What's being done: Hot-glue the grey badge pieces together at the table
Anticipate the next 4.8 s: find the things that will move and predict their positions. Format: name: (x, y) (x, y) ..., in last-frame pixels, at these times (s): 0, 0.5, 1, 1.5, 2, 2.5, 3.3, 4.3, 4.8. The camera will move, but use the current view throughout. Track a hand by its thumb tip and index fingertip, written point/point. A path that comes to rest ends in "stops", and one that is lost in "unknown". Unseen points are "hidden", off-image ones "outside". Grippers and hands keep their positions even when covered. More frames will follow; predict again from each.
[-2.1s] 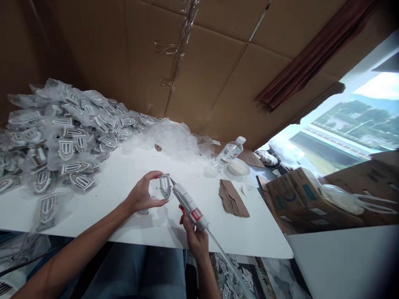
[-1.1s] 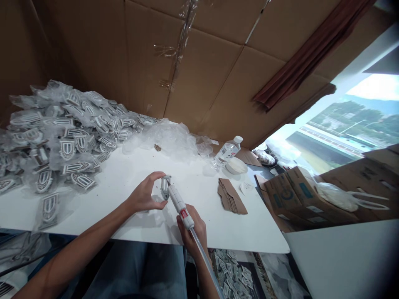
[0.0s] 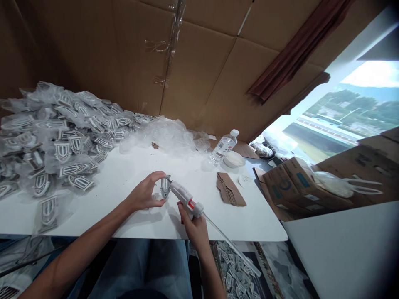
right hand: (180, 205)/(179, 205) (181, 204)/(178, 211) (180, 204)/(179, 215) (181, 205)/(178, 212) (184, 205)/(181, 209) (182, 210)/(179, 214) (179, 211)/(178, 218) unknown

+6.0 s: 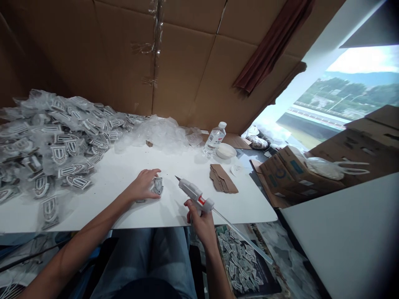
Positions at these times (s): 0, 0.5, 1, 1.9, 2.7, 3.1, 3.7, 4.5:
white hot glue gun with red trigger: (196, 196) (190, 195) (179, 198) (161, 202) stops
grey shield-shaped badge frame: (142, 200) (140, 193) (139, 193) (139, 194) (139, 194) (139, 194) (140, 193) (135, 184)
left hand: (160, 195)/(161, 172) (139, 203)/(143, 182) (142, 201)/(142, 182) (144, 203)/(139, 182) (144, 203)/(139, 183) (144, 203)/(138, 183) (143, 201)/(138, 184) (137, 191)/(135, 181)
right hand: (188, 200)/(185, 206) (182, 200)/(180, 207) (172, 204)/(171, 211) (157, 208)/(154, 214) (156, 209)/(156, 208) stops

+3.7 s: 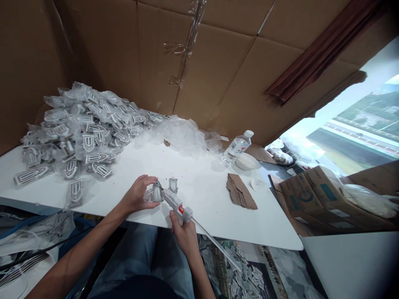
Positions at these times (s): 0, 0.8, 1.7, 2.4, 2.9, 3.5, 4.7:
white hot glue gun with red trigger: (177, 204) (175, 206) (175, 206) (173, 206) (173, 206) (175, 206) (202, 210)
grey shield-shaped badge frame: (156, 192) (153, 182) (154, 183) (154, 183) (154, 183) (153, 182) (157, 191)
left hand: (158, 200)/(156, 183) (153, 190)/(153, 180) (153, 190)/(152, 180) (153, 190)/(153, 183) (153, 190)/(154, 183) (152, 189)/(152, 182) (156, 197)/(156, 181)
right hand: (172, 210)/(170, 212) (171, 212)/(169, 212) (170, 212)/(168, 210) (170, 212)/(168, 212) (170, 212)/(167, 213) (171, 212)/(168, 212) (197, 212)/(186, 217)

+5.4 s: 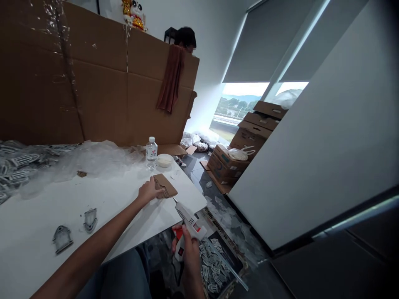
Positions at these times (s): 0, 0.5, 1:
brown cardboard scrap: (164, 186) (159, 187) (155, 187)
right hand: (183, 224)/(175, 228) (187, 231)/(178, 234) (182, 227)/(176, 231)

